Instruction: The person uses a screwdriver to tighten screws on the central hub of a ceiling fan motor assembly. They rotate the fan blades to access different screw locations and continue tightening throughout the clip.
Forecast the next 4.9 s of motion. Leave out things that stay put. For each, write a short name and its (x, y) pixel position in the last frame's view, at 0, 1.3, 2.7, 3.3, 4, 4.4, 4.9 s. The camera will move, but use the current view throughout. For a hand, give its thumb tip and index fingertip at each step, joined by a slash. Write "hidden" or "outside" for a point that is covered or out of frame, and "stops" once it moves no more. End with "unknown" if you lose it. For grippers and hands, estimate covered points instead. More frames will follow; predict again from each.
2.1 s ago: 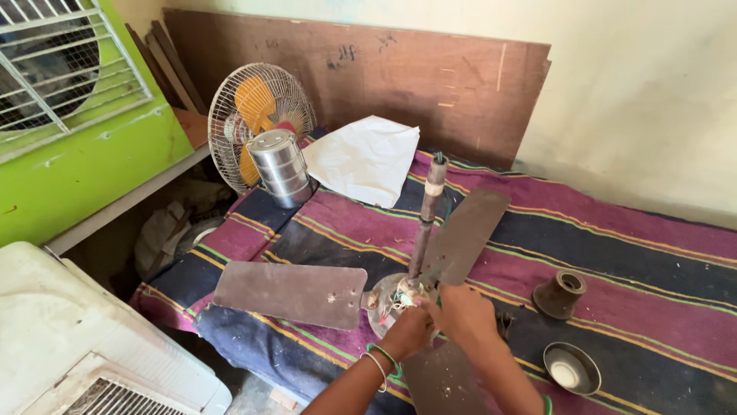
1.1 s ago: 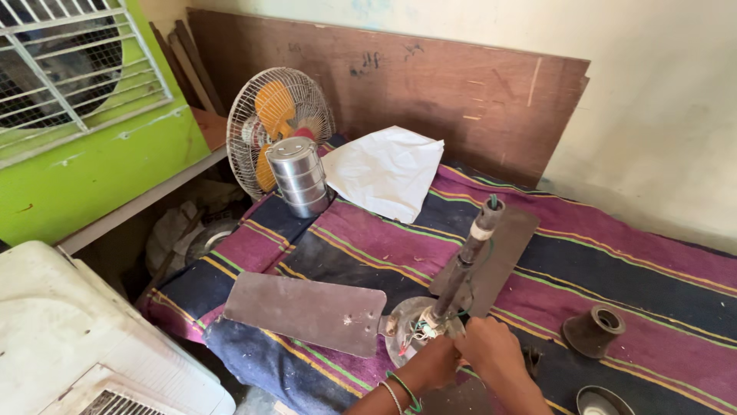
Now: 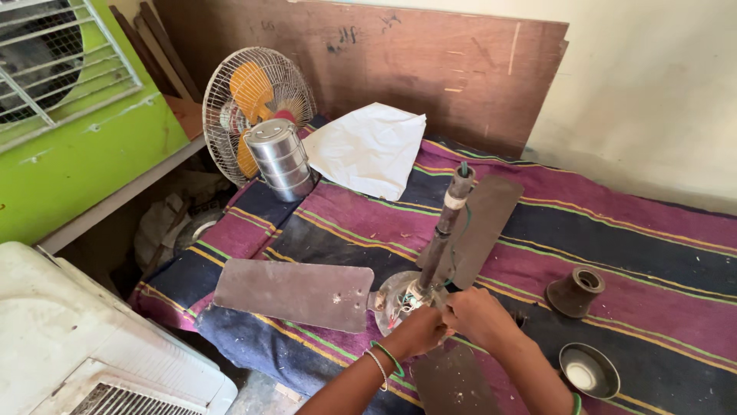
green-handled screwdriver with yellow shaft: (444, 314) (455, 315) (442, 307) (462, 329) (450, 312) stops
left hand: (447, 330)/(438, 331) (452, 322)/(449, 320) (452, 327)/(444, 319) (456, 335)/(459, 329) (450, 332)/(452, 326) (447, 329)/(452, 324) (454, 329)/(451, 320)
right hand: (446, 312)/(456, 315) (452, 291)/(459, 294) (445, 305)/(452, 294) (477, 309)/(479, 312) (459, 319)/(463, 314) (452, 302)/(457, 299) (444, 299)/(455, 295)

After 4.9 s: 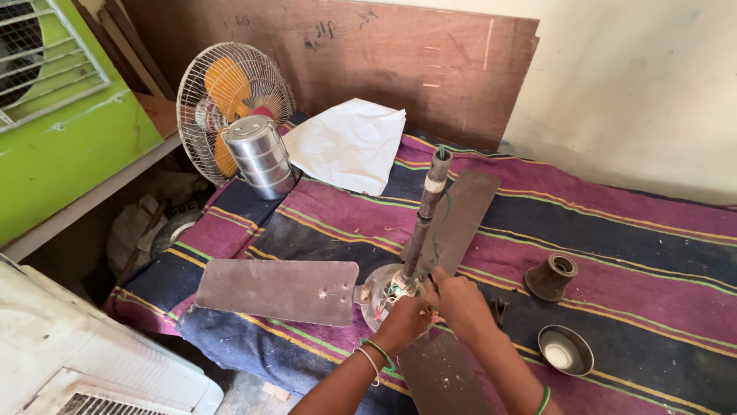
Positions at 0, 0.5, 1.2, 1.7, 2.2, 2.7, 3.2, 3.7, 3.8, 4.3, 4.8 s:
right hand: (428, 287)/(439, 282) (430, 298)/(438, 288) (441, 285)/(452, 292) (430, 294)/(441, 289) (416, 299)/(424, 285) (436, 302)/(436, 282) (435, 280)/(460, 284) (435, 281)/(456, 286) (436, 280)/(456, 284) (436, 282)/(449, 283) (443, 289)/(438, 278)

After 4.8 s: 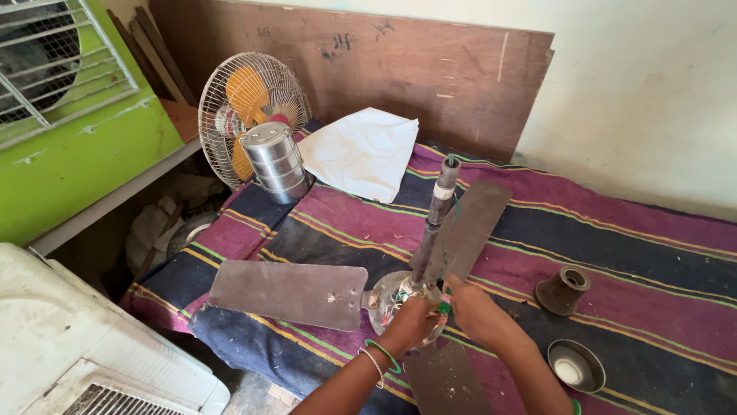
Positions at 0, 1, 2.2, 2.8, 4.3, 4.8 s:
right hand: (453, 299)/(448, 287) (436, 295)/(450, 295) (442, 287)/(457, 294) (449, 310)/(445, 292) (429, 297)/(441, 288) (441, 304)/(445, 301)

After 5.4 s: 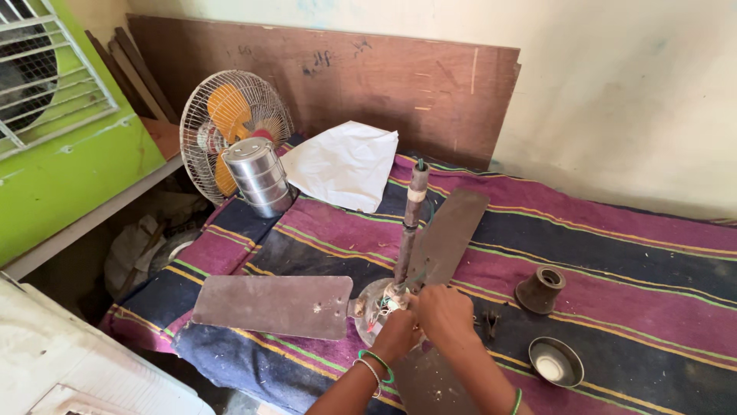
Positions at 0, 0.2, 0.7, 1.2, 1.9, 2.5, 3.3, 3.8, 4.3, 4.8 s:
green-handled screwdriver with yellow shaft: (417, 317) (416, 315) (421, 314) (419, 313) (420, 308) (403, 308) (401, 314) (400, 314) (393, 314) (392, 314)
right hand: (408, 300)/(431, 307) (426, 304)/(430, 301) (429, 312)/(431, 292) (433, 314)/(427, 296) (432, 286)/(439, 292) (416, 337)/(415, 331) (448, 345)/(450, 339) (452, 358)/(453, 353) (419, 342)/(415, 333) (424, 339)/(424, 335)

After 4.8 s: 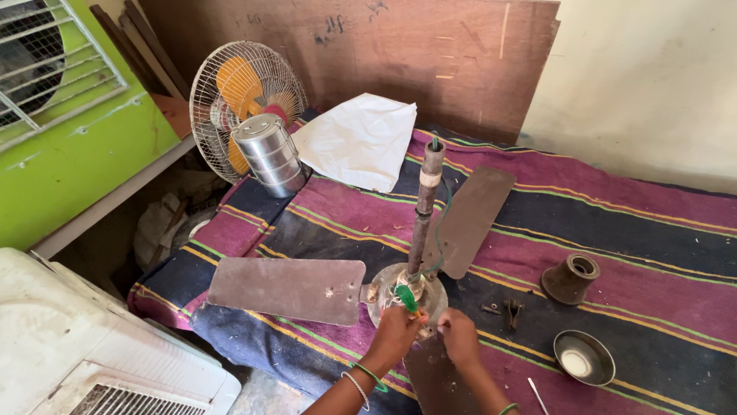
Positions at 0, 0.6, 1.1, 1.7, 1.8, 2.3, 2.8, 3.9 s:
green-handled screwdriver with yellow shaft: (409, 302) (414, 303) (419, 305) (427, 298) (429, 300) (432, 309) (432, 314) (446, 323)
left hand: (425, 318)/(424, 319) (429, 320)/(426, 320) (427, 321)/(426, 319) (429, 323)/(423, 321) (427, 324)/(425, 321) (410, 334)/(422, 325) (421, 334)/(424, 333) (414, 347)/(420, 336)
right hand: (443, 326)/(443, 322) (477, 325)/(475, 321) (423, 288)/(422, 299) (419, 293)/(430, 291) (421, 293)/(434, 291) (435, 285)/(449, 290) (435, 293)/(448, 295) (464, 299)/(474, 305)

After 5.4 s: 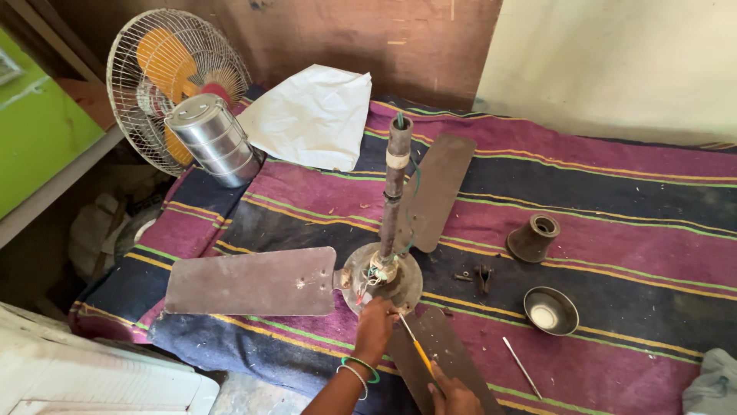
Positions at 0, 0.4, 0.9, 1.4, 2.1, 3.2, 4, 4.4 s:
green-handled screwdriver with yellow shaft: (423, 356) (432, 345) (427, 349) (423, 339) (397, 327) (384, 293) (382, 290) (390, 283)
right hand: (431, 387)/(433, 358) (452, 381)/(444, 350) (442, 386)/(436, 354) (431, 362)/(434, 348) (397, 310)/(401, 303) (404, 313)/(407, 310) (405, 317)/(398, 307) (416, 307)/(417, 305)

